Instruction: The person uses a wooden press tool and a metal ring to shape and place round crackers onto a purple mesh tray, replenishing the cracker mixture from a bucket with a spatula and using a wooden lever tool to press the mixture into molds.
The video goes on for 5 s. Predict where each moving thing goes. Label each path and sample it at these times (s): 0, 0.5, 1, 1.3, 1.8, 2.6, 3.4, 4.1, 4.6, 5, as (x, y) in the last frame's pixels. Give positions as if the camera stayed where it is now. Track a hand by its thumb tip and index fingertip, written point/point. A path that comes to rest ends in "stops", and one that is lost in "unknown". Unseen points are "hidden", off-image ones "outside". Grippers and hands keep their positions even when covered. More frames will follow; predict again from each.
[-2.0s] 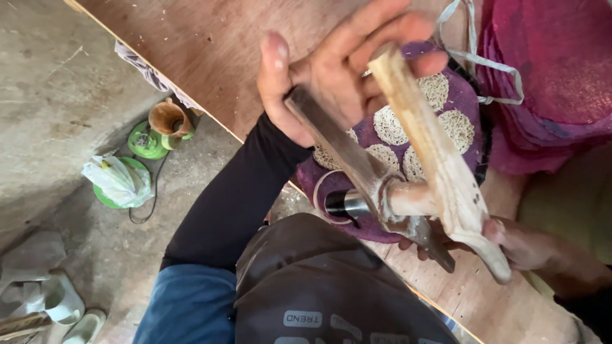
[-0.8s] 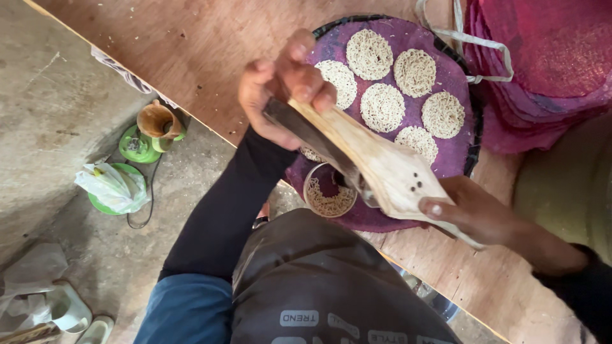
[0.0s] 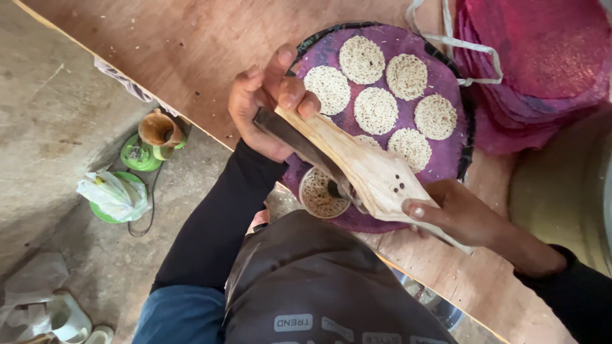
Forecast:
light wooden press plunger: (378, 178) (381, 159) outside outside outside stops
dark wooden press handle with metal barrel: (339, 179) (333, 162) (114, 39) (154, 27) (159, 20) (148, 19) stops
pale ring mold: (324, 192) (324, 192) (320, 189) (324, 180) (454, 204) (441, 204) stops
bright pink plastic cup: hidden hidden hidden outside outside outside outside (308, 3) (364, 31) (366, 29)
dusty brownish-pink plastic cup: hidden hidden hidden outside outside outside outside outside (275, 22) (299, 77)
left hand: (248, 68)/(259, 79) (352, 198)/(367, 124) (188, 48)/(157, 14) (181, 43)/(173, 25) (186, 35)/(173, 33) outside outside outside outside/(290, 20) (278, 38)/(311, 69)
right hand: (405, 206)/(408, 220) (423, 214)/(397, 203) (318, 223)/(332, 159) (326, 217)/(341, 138) (438, 214)/(487, 206) outside outside (315, 0)/outside (380, 24)/(383, 25) (317, 71)/(324, 64)

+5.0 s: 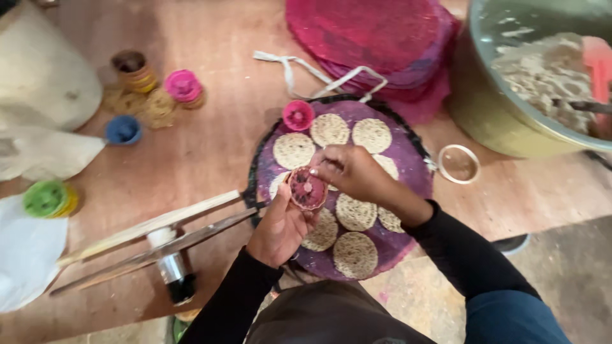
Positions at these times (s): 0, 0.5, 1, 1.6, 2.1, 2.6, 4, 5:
dusty brownish-pink plastic cup: (307, 187) (419, 136) (416, 134) (416, 134) (416, 134) (416, 134) (416, 134) hidden
red-pink plastic cup: hidden (326, 192) (391, 206) (412, 240) (385, 243) stops
yellow plastic cup: hidden hidden (379, 203) (313, 246) (294, 225) (260, 227) stops
woven bamboo lattice tray: hidden hidden hidden hidden hidden hidden outside (333, 182)
left hand: (279, 183)/(310, 176) (303, 186)/(328, 184) (359, 202)/(379, 193) (293, 233)/(293, 242) (248, 244)/(224, 230) (153, 274)/(119, 271) outside (261, 215)/(249, 229)
right hand: (315, 173)/(313, 165) (430, 123)/(435, 122) (393, 196)/(389, 184) (392, 232)/(386, 209) (296, 204)/(302, 202) (274, 170)/(275, 164) outside (382, 198)/(391, 186)

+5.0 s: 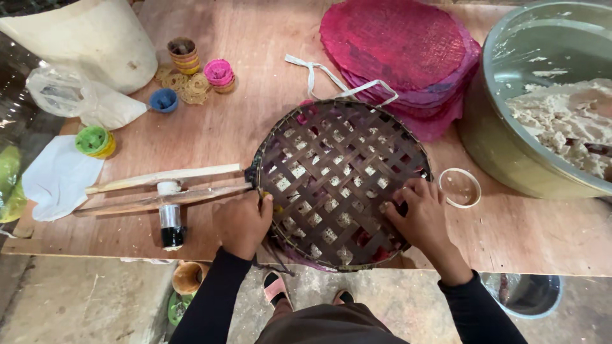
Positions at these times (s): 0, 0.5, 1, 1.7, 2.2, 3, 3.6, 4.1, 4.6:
light wooden press plunger: (166, 177) (166, 177) (166, 177) (166, 177) (166, 177) (238, 208) (345, 184) (329, 193) (350, 190)
dark wooden press handle with metal barrel: (169, 201) (169, 201) (169, 201) (169, 201) (158, 214) (175, 225) (294, 197) (289, 201) (311, 201)
pale ring mold: (459, 187) (459, 187) (459, 187) (459, 187) (459, 191) (326, 216) stops
round magenta mesh sheet: (394, 43) (394, 43) (400, 28) (346, 157) (348, 172) stops
left hand: (269, 197)/(256, 208) (239, 213)/(214, 190) (173, 247)/(123, 233) (191, 220)/(170, 219) (176, 217)/(148, 219) (269, 214)/(251, 194) (187, 120)/(221, 143) (212, 143)/(226, 168) (239, 150)/(246, 172)
right hand: (387, 208)/(398, 199) (404, 117)/(409, 115) (370, 40)/(370, 42) (363, 240)/(353, 225) (438, 203)/(437, 195) (370, 194)/(356, 181) (402, 201)/(413, 227) (371, 198)/(399, 231) (386, 194)/(439, 221)

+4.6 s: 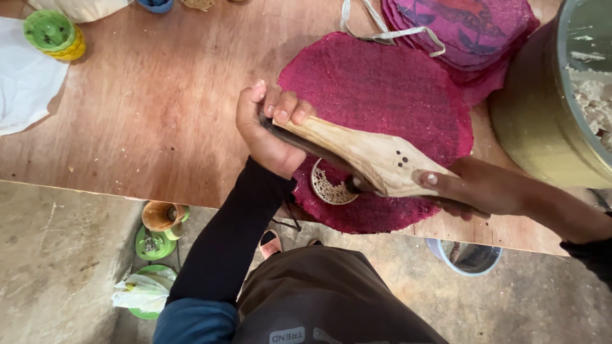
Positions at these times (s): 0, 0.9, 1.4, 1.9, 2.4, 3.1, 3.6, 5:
light wooden press plunger: (382, 162) (406, 154) (439, 193) outside outside outside outside outside
dark wooden press handle with metal barrel: (352, 174) (367, 158) (406, 194) (468, 191) outside outside outside outside
dark-handled metal scoop: outside outside outside outside outside (604, 192) (601, 152) outside
left hand: (256, 82)/(260, 113) (220, 107)/(307, 28) (387, 190)/(392, 164) (469, 231)/(478, 196) outside outside outside outside
right hand: (418, 175)/(461, 213) (440, 175)/(449, 199) (530, 54)/(508, 49) outside outside outside outside outside

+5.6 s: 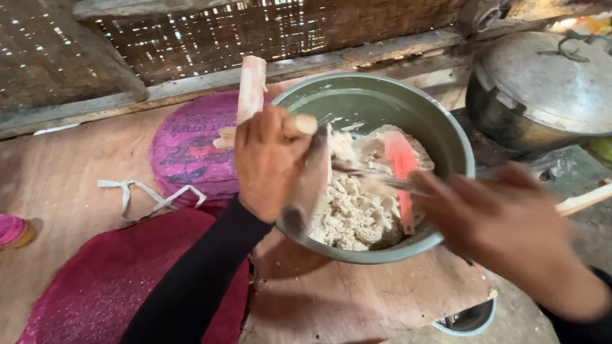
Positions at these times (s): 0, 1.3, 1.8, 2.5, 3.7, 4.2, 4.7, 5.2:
light wooden press plunger: (251, 115) outside (112, 339) (90, 302) (40, 342) outside outside outside
dark wooden press handle with metal barrel: (316, 172) outside outside outside outside outside outside outside
left hand: (310, 139)/(303, 133) outside outside outside outside outside outside outside
right hand: (425, 205)/(425, 175) (238, 230)/(231, 223) outside/(125, 291) outside (123, 316)/(154, 318) (60, 291)/(78, 313) outside/(93, 331) outside/(100, 330)

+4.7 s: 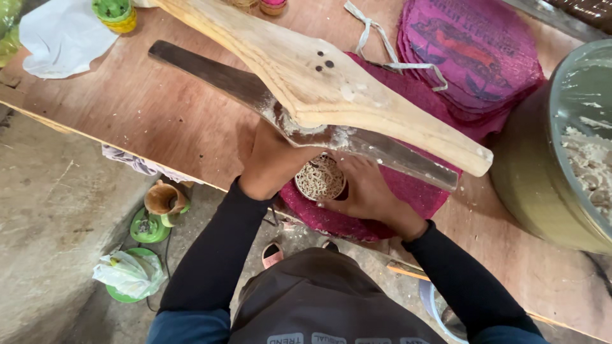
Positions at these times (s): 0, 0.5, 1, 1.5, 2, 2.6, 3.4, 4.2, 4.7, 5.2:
light wooden press plunger: (320, 84) (317, 84) (388, 135) (430, 157) (403, 167) (412, 168) (392, 173) (387, 142) (369, 141) (394, 159)
dark wooden press handle with metal barrel: (296, 124) (300, 126) (341, 154) (386, 173) (367, 176) (384, 181) (362, 180) (339, 143) (334, 152) (332, 174)
pale ring mold: (320, 177) (329, 178) (359, 199) (359, 199) (359, 199) (359, 199) (359, 199) (359, 199) (393, 197) (418, 197)
left hand: (332, 138)/(322, 99) (332, 142)/(325, 102) (383, 184)/(379, 129) (249, 58)/(343, 44) (272, 81)/(300, 105) (290, 101)/(305, 119) (268, 99)/(285, 120) (398, 175)/(394, 145) (390, 173)/(382, 145) (397, 170)/(399, 141)
right hand: (321, 205)/(331, 154) (330, 205)/(340, 158) (455, 194)/(418, 165) (477, 184)/(449, 212) (437, 174)/(420, 204) (443, 179)/(462, 208) (415, 187)/(445, 214) (382, 217)/(377, 173) (394, 215)/(399, 168) (587, 159)/(565, 125)

